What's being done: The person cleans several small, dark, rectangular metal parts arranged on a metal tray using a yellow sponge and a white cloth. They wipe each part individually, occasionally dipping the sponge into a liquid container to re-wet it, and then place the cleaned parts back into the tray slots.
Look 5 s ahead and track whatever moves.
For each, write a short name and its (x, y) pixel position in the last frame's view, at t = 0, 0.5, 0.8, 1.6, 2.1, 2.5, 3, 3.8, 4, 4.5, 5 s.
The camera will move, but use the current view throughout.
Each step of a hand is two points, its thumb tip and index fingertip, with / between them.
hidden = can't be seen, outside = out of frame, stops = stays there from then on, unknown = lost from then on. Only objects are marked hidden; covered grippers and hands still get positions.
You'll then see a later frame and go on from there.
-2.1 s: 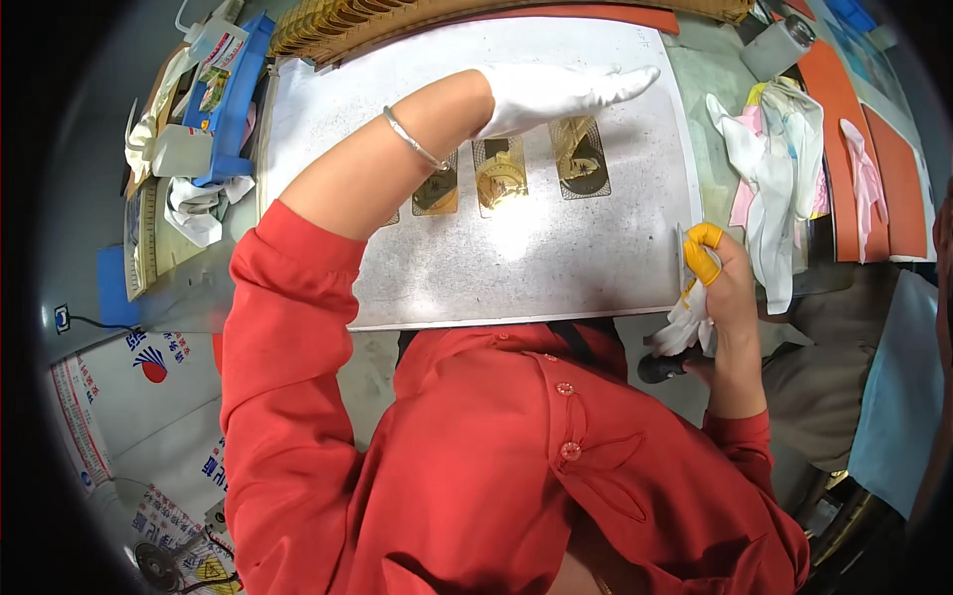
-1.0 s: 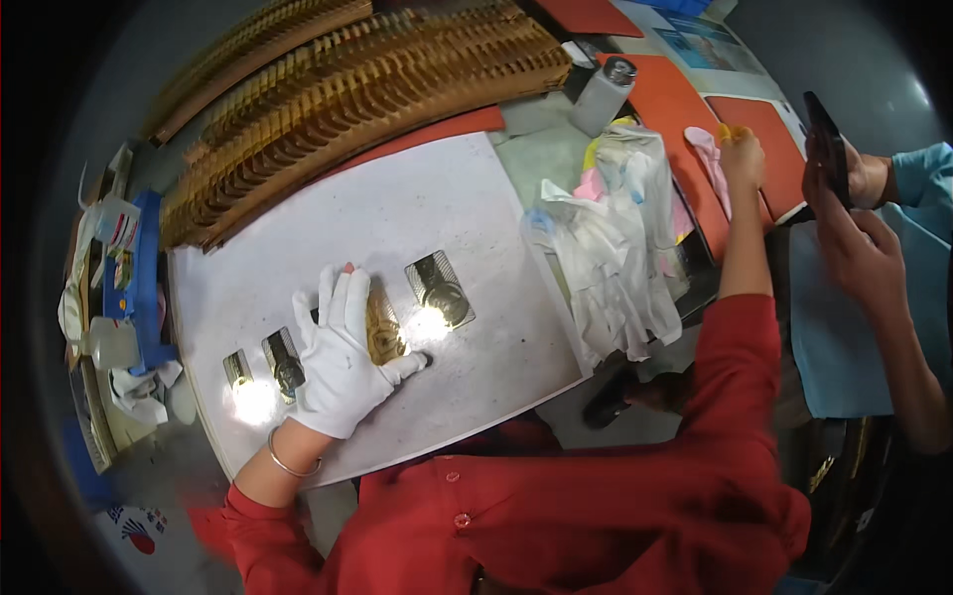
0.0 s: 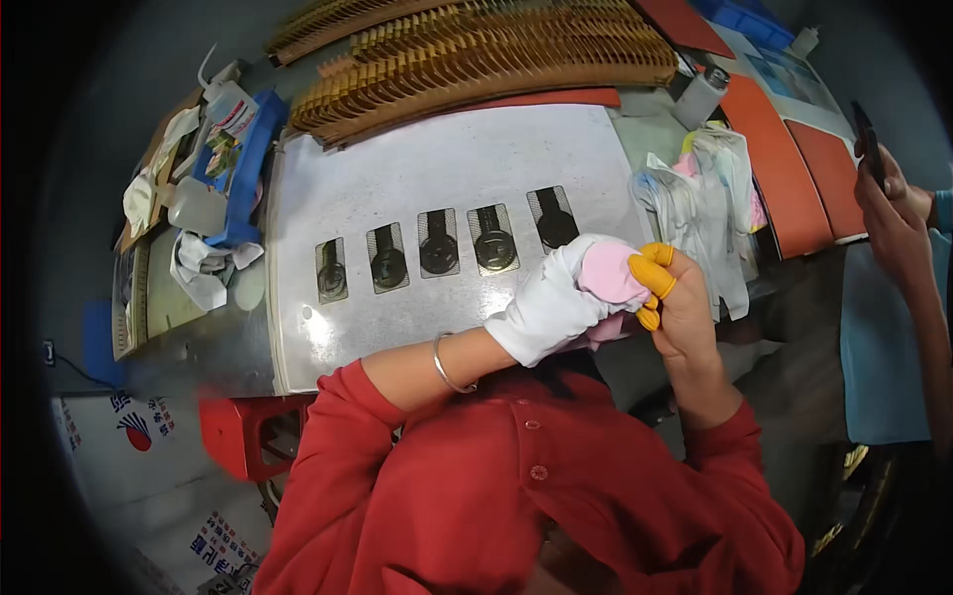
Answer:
pink cloth wrapped over a round pad: (609, 283) (576, 298) (584, 288) (627, 245) (652, 219) (750, 114) (736, 102) (648, 196) (647, 190) (639, 194) (634, 190)
left hand: (637, 293)/(631, 255) (572, 330)/(565, 339) (600, 339)/(594, 348) (572, 233)/(584, 268) (531, 237)/(515, 202) (548, 271)/(515, 181) (550, 254)/(522, 181) (553, 231)/(506, 168) (546, 253)/(521, 185) stops
right hand: (637, 260)/(634, 262) (571, 332)/(555, 275) (609, 298)/(579, 271) (581, 275)/(581, 252) (651, 176)/(643, 175) (735, 67)/(739, 64) (734, 67)/(738, 52) (559, 191)/(564, 185) stops

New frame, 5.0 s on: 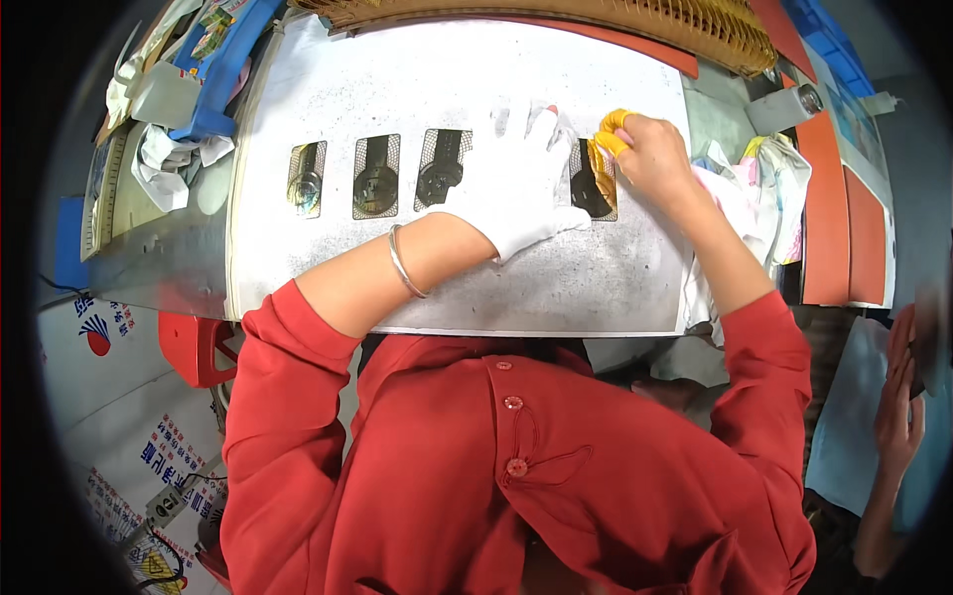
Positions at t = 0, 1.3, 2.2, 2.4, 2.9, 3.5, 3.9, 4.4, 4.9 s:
pink cloth wrapped over a round pad: (718, 193) (725, 208) (692, 167) (653, 214) (669, 167) (657, 208) (686, 220) (689, 221) (677, 185)
left hand: (579, 210)/(565, 128) (578, 209)/(573, 125) (574, 243)/(576, 131) (561, 236)/(570, 127) (557, 165)/(575, 132) (572, 168)/(573, 126) (678, 197)/(638, 135) (683, 203)/(650, 164) (561, 180)/(574, 140)
right hand: (605, 144)/(609, 139) (614, 200)/(616, 190) (587, 184)/(592, 182) (628, 262)/(632, 254) (590, 195)/(592, 188) (627, 254)/(624, 245) (700, 233)/(699, 228) (700, 234)/(699, 225) (598, 205)/(600, 200)

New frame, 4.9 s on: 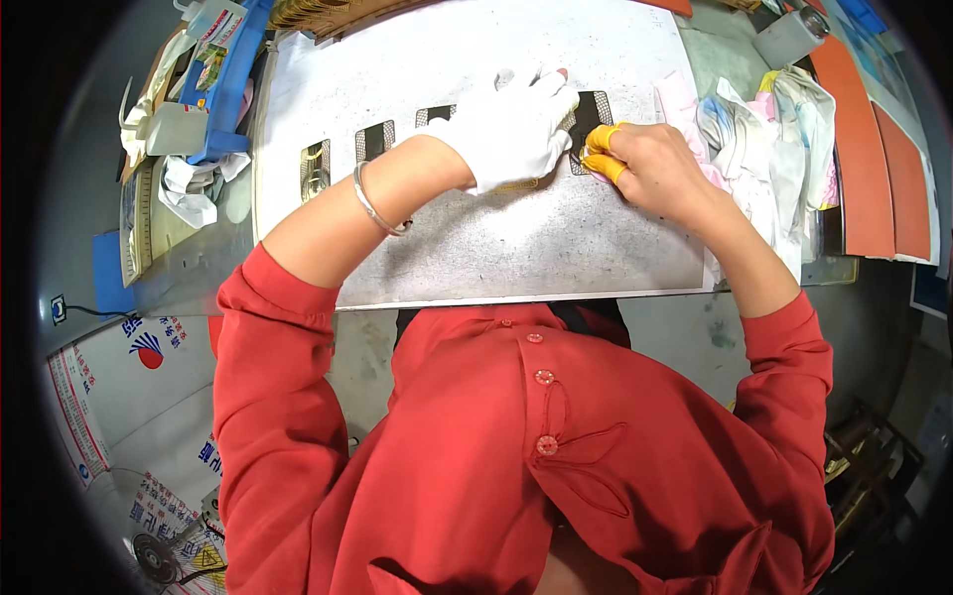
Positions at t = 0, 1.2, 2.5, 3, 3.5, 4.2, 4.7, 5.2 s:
pink cloth wrapped over a round pad: (683, 126) (685, 146) (634, 133) (633, 138) (683, 152) (697, 158) (700, 164) (708, 165)
left hand: (559, 137)/(568, 96) (540, 88)/(563, 64) (486, 134)/(499, 101) (490, 130)/(503, 97) (472, 95)/(485, 65) (421, 98)/(440, 82) (372, 105)/(396, 82) (310, 124)/(347, 110)
right hand: (601, 158)/(604, 153) (681, 173)/(680, 171) (515, 165)/(523, 162) (515, 165)/(519, 164) (656, 187)/(659, 180) (685, 189)/(686, 182) (692, 186)/(691, 178) (707, 184)/(706, 173)

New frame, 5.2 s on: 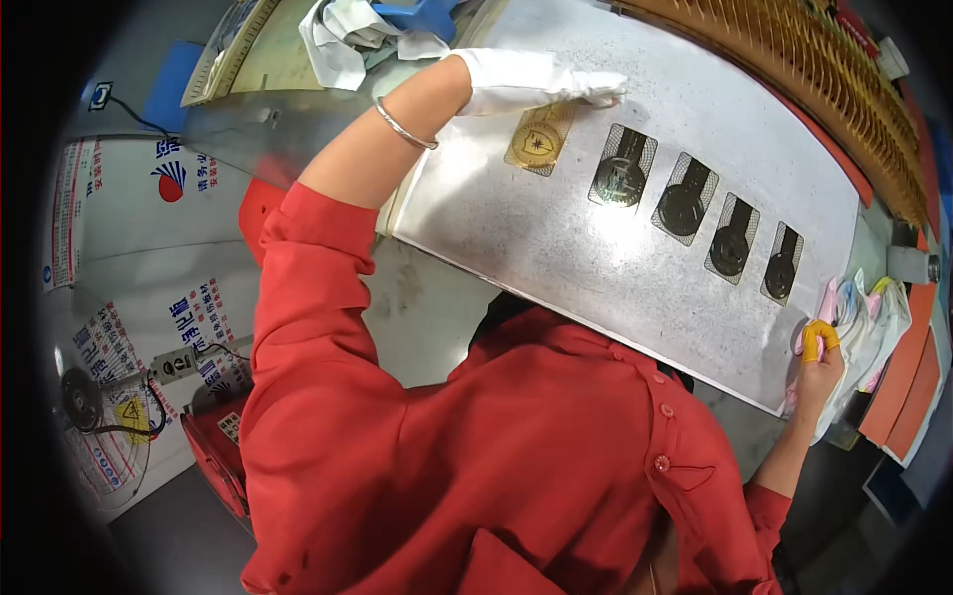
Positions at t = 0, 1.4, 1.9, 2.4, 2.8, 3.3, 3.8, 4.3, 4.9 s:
pink cloth wrapped over a round pad: (816, 320) hidden hidden (745, 231) (745, 229) (751, 341) (730, 379) (727, 374) (710, 284)
left hand: (603, 87)/(619, 94) (677, 175)/(639, 110) (698, 164)/(688, 115) (583, 181)/(617, 123) (588, 159)/(613, 126) (570, 89)/(598, 74) (579, 97)/(594, 88) (613, 95)/(609, 94) (566, 118)/(569, 86)

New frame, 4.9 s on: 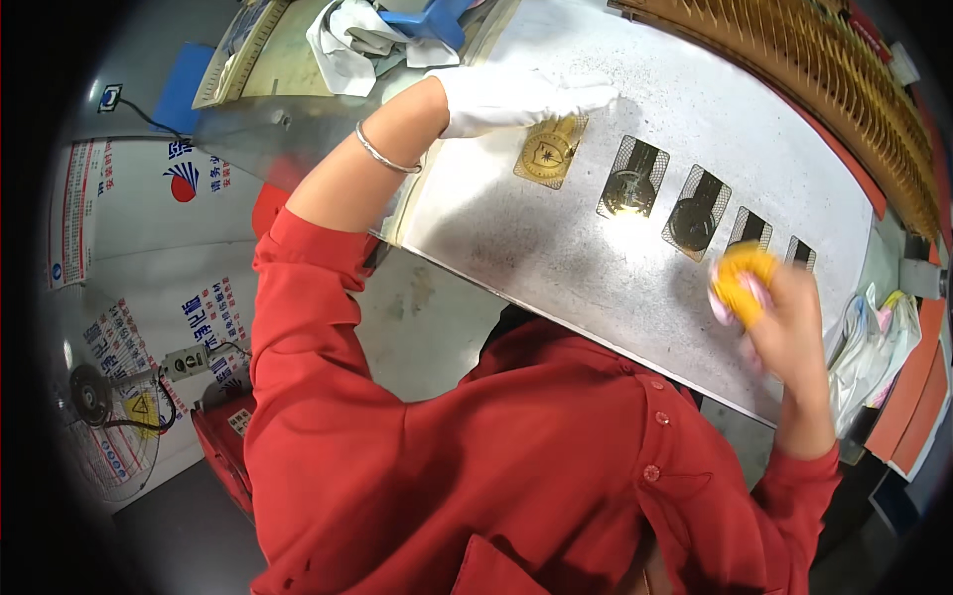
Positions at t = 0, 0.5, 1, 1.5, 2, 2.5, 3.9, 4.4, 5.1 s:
pink cloth wrapped over a round pad: (724, 305) (706, 160) (714, 164) (696, 162) (762, 439) (736, 404) (752, 398) (788, 466) (885, 424)
left hand: (587, 128)/(592, 94) (534, 171)/(564, 91) (537, 174)/(564, 90) (540, 168)/(568, 90) (666, 123)/(661, 98) (731, 169)/(683, 105) (851, 301)/(828, 237) (864, 331)/(841, 264) (727, 149)/(733, 124)
right hand: (721, 280)/(722, 281) (599, 138)/(597, 132) (598, 136)/(601, 129) (604, 189)/(606, 179) (778, 402)/(781, 395) (737, 368)/(738, 363) (726, 371)/(724, 368) (820, 432)/(821, 426) (909, 368)/(913, 366)

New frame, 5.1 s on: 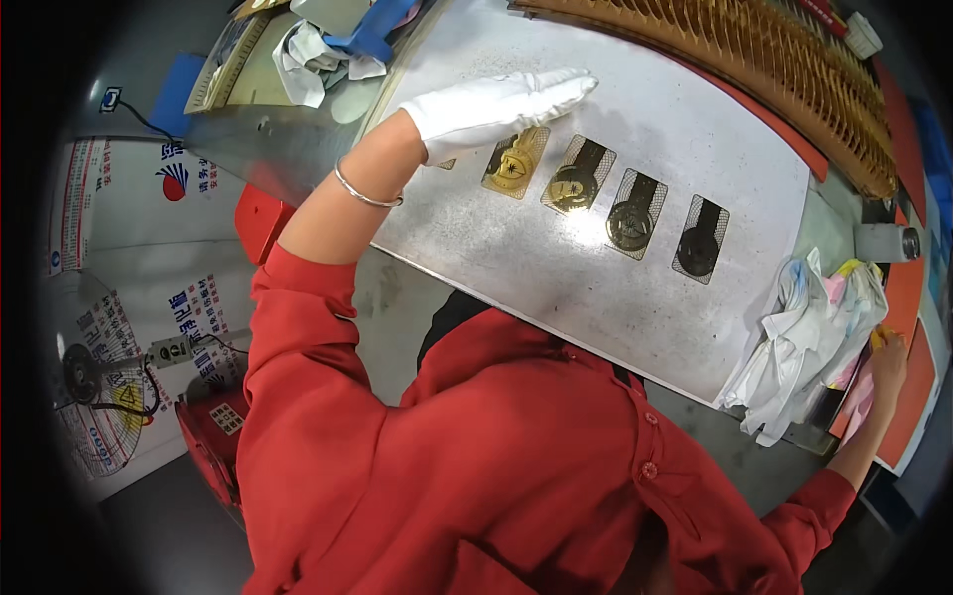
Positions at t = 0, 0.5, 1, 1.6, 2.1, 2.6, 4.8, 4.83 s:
pink cloth wrapped over a round pad: (859, 399) (867, 378) stops
white cloth wrapped over a round pad: (785, 342) (777, 352) (744, 355) (534, 260) (537, 278) (441, 185) (766, 416) (776, 443)
left hand: (564, 103)/(592, 85) (565, 245)/(581, 154) (653, 353)/(676, 243) (601, 255)/(623, 230) (558, 326)/(578, 272) (357, 106)/(396, 68) (592, 43)/outside (675, 101)/(708, 52)
right hand: (883, 336)/(888, 335) (796, 294)/(814, 273) (794, 327)/(814, 311) (613, 271)/(644, 225) (585, 223)/(569, 207) (401, 123)/(426, 121) (760, 239)/(747, 224) (796, 301)/(788, 288)

